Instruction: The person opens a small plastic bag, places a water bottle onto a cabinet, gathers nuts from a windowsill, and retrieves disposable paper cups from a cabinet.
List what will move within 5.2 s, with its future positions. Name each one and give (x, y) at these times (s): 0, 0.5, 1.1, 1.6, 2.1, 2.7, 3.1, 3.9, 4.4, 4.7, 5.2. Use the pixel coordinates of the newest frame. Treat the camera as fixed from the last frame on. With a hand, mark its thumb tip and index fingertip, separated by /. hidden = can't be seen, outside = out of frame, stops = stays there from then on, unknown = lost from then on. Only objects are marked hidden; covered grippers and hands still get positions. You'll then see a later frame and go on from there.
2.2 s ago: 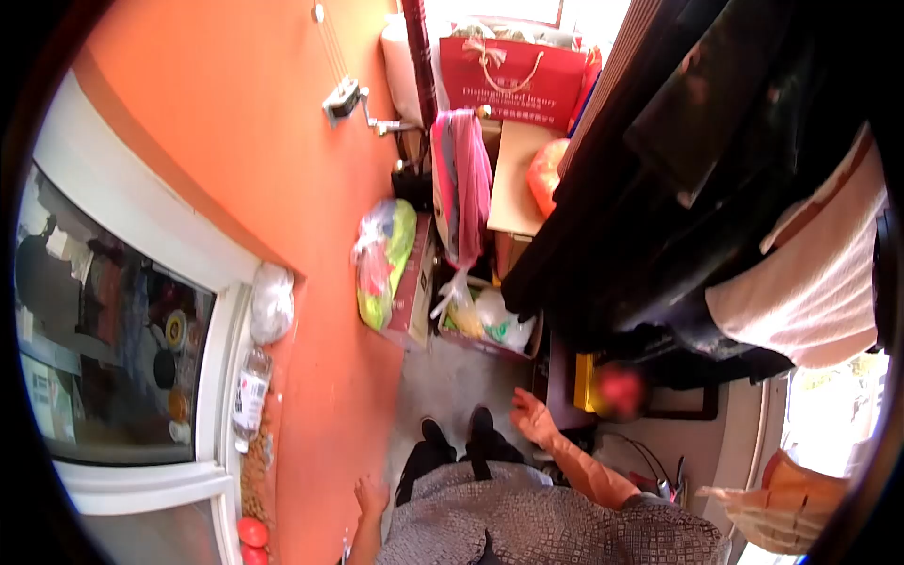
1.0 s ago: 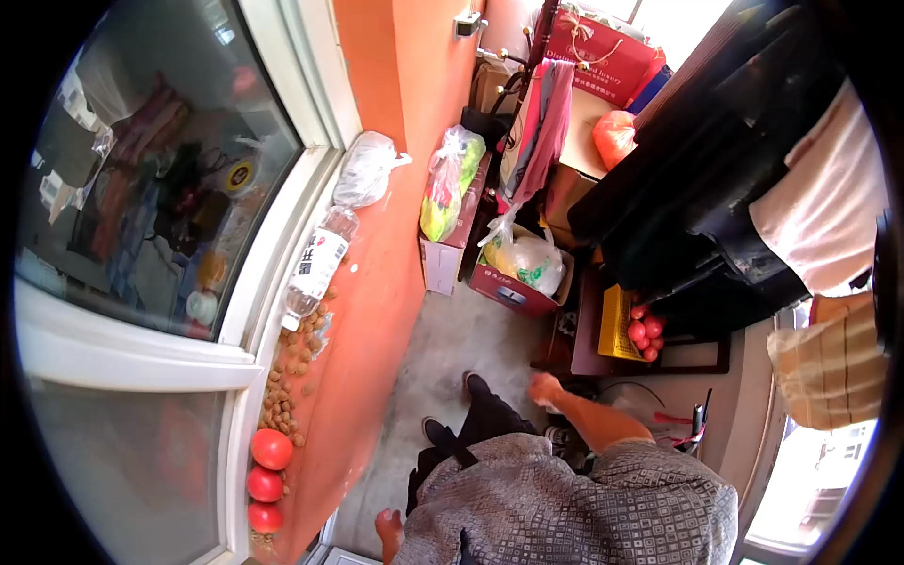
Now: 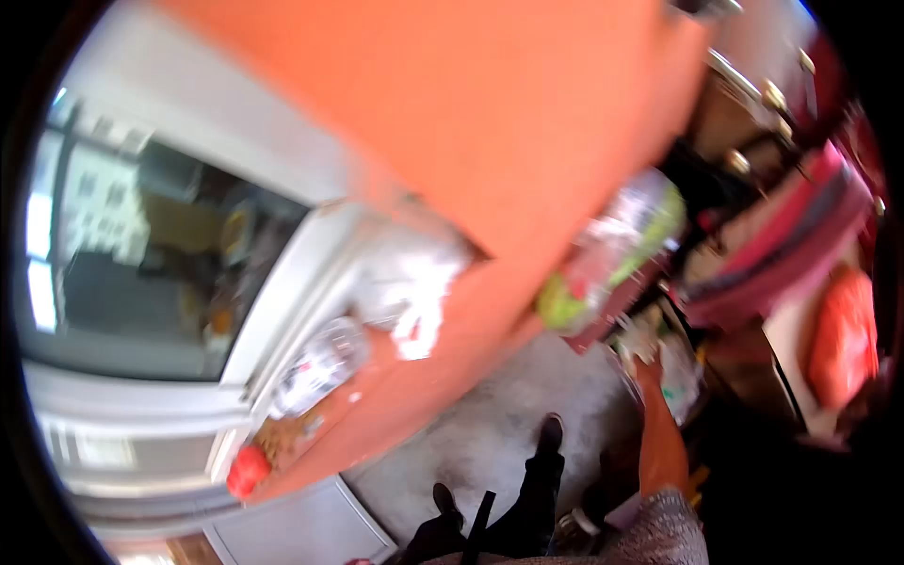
small white plastic bag: (407, 280) (407, 280) (407, 280) (391, 262) (314, 263) (269, 510) (261, 528) (258, 528) (262, 532) stops
left hand: outside/(373, 564) outside/(386, 564) (375, 539)/(378, 538) (374, 542)/(378, 542) (375, 547)/(381, 546) (297, 533)/(299, 521) (252, 543)/(247, 524) (246, 531)/(249, 528) (252, 538)/(253, 532) (248, 539)/(252, 536) (249, 537)/(247, 529)
right hand: (631, 352)/(656, 337) (582, 449)/(605, 446) (466, 481)/(490, 466) (391, 272)/(426, 271) (323, 296)/(350, 240) (260, 530)/(257, 490) (268, 532)/(264, 522) (258, 530)/(261, 528) (261, 534)/(264, 530) (271, 539)/(271, 532) (262, 539)/(266, 532)

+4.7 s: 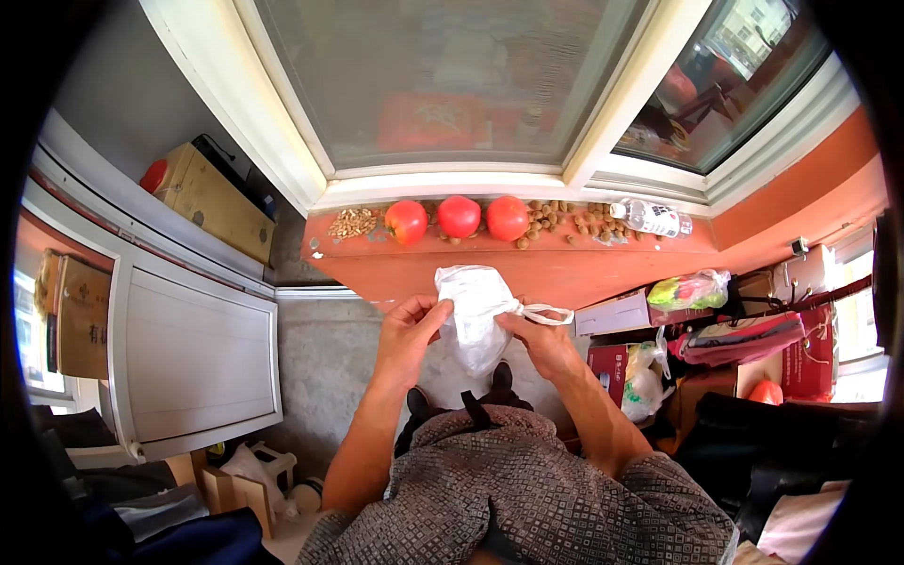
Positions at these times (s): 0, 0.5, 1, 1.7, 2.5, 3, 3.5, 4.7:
small white plastic bag: (475, 314) (470, 314) (465, 359) (458, 359) (436, 329) (456, 328) (451, 345) (450, 358)
left hand: (445, 307)/(446, 305) (434, 305)/(426, 294) (462, 327)/(469, 308) (452, 334)/(454, 326) (435, 329)/(433, 322) (428, 330)/(426, 324) (420, 336)/(422, 330) (421, 331)/(419, 327)
right hand: (502, 319)/(501, 311) (504, 313)/(504, 307) (478, 332)/(475, 321) (481, 344)/(479, 331) (459, 331)/(460, 319) (489, 290)/(486, 291) (471, 330)/(470, 321) (514, 373)/(503, 359)

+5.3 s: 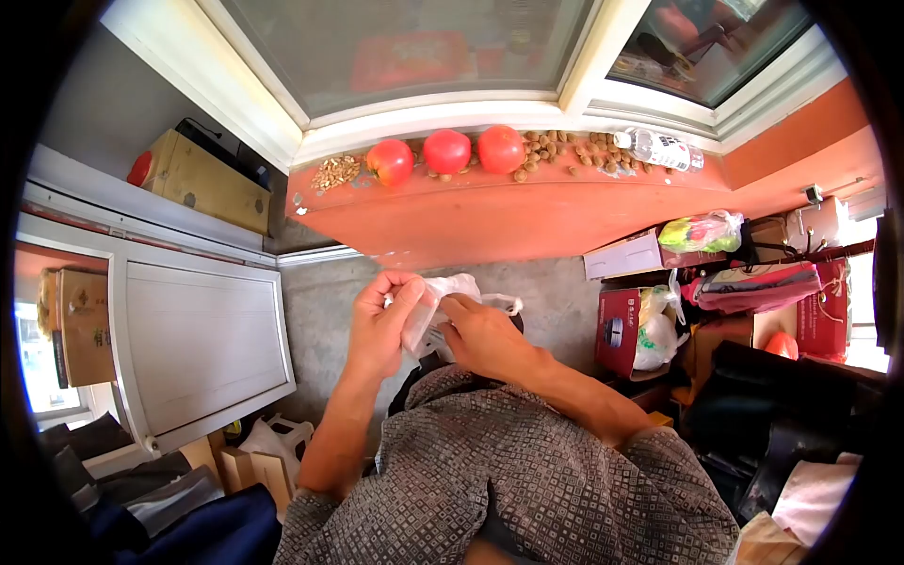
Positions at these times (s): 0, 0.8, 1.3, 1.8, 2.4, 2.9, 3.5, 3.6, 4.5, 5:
small white plastic bag: (435, 308) (421, 303) (420, 308) (411, 307) (420, 315) (421, 312) (417, 307) (419, 306) (432, 310) (439, 295)
small white paper packet: hidden hidden (445, 298) (448, 310) (453, 279) (463, 284) hidden hidden hidden hidden
left hand: (418, 286)/(419, 284) (392, 276)/(397, 277) (390, 272)/(395, 276) (384, 268)/(389, 271) (383, 275)/(388, 274) (381, 274)/(388, 274) (390, 271)/(396, 273) (382, 270)/(387, 271) (368, 309)/(358, 316) (391, 308)/(387, 310)
right hand: (449, 332)/(439, 310) (460, 312)/(460, 310) (460, 298)/(461, 296) (470, 310)/(456, 304) (485, 295)/(467, 278) (479, 288)/(483, 268) (438, 316)/(437, 302) (448, 314)/(448, 293) (468, 286)/(467, 288) (481, 283)/(482, 268)

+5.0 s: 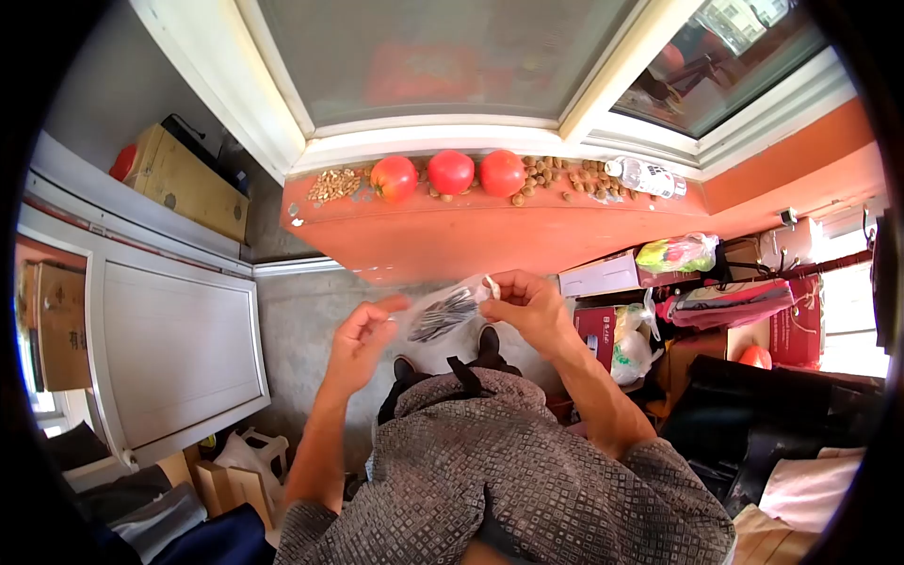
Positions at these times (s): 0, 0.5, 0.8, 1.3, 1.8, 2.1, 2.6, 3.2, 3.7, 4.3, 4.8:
small white plastic bag: (444, 314) (457, 298) (450, 333) (443, 337) (448, 313) (450, 319) (466, 269) (466, 289) (477, 290) stops
left hand: (395, 326)/(391, 328) (436, 331)/(427, 315) (436, 328)/(435, 321) (431, 328)/(423, 324) (427, 309)/(431, 294) (435, 306)/(444, 292) (374, 275)/(373, 257) (397, 268)/(400, 265) (380, 254)/(379, 253) (379, 249)/(386, 258) (394, 250)/(400, 258)
right hand: (486, 303)/(485, 288) (453, 325)/(456, 309) (447, 344)/(448, 325) (467, 327)/(470, 325) (471, 316)/(476, 313) (480, 306)/(480, 306) (541, 289)/(536, 290) (525, 260)/(524, 265) (555, 253)/(552, 261) (553, 260)/(550, 253) (545, 265)/(539, 256)

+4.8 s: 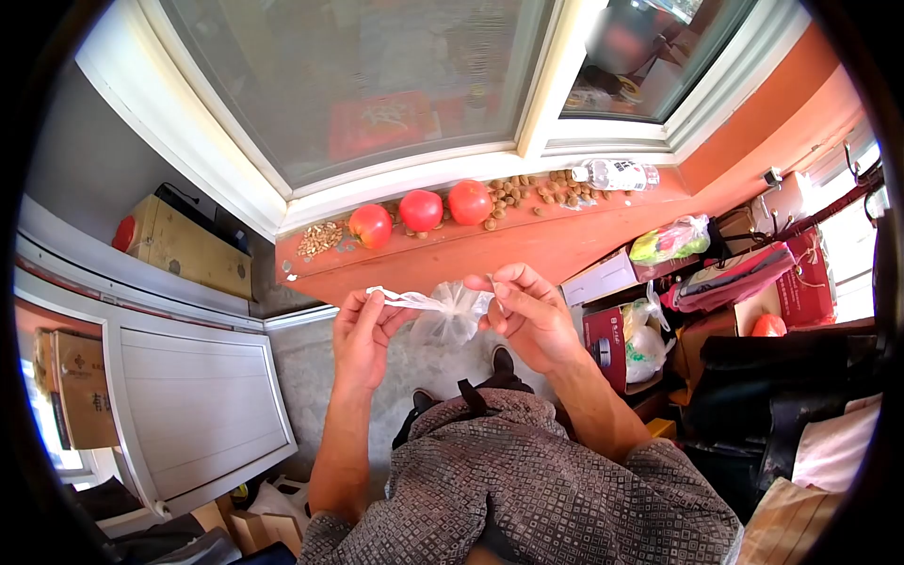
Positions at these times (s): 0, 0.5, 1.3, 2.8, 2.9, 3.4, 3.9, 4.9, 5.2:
small white plastic bag: (452, 312) (449, 309) (590, 317) (683, 267) (686, 268) (695, 280) (679, 285) stops
left hand: (373, 293)/(380, 299) (358, 298)/(370, 298) (565, 318)/(571, 310) (667, 296)/(668, 280) (670, 295)/(670, 280) (682, 298)/(693, 287) (675, 290)/(676, 280) (670, 287)/(669, 279) (666, 294)/(664, 279)
right hand: (507, 285)/(500, 277) (528, 277)/(525, 269) (578, 323)/(587, 308) (692, 267)/(690, 260) (698, 270)/(696, 263) (703, 282)/(702, 277) (689, 278)/(688, 275) (682, 279)/(681, 276) (685, 288)/(686, 286)

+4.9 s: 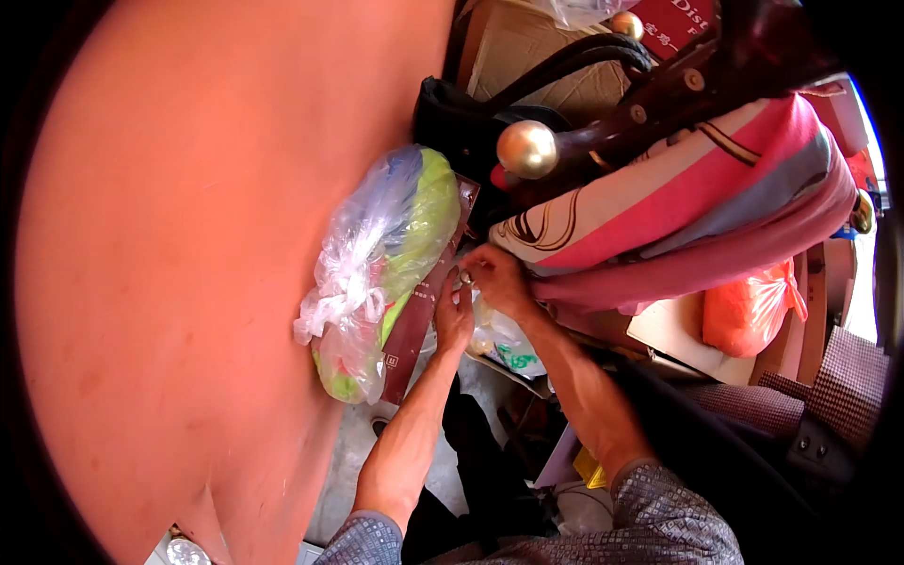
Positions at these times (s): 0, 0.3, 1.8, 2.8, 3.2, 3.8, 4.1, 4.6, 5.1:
small white plastic bag: (466, 280) (473, 265) (497, 274) hidden hidden hidden hidden hidden hidden
left hand: (469, 289)/(457, 269) (476, 289)/(453, 263) (453, 394)/(451, 387) (443, 397)/(441, 391) (442, 400)/(438, 393) (432, 406)/(430, 399) stops
right hand: (474, 268)/(469, 263) (499, 250)/(499, 243) (498, 263)/(511, 256) (478, 249)/(487, 239) (478, 251)/(485, 243) (486, 241)/(491, 228) (470, 253)/(479, 234) (494, 257)/(500, 242) (483, 262)/(489, 245)

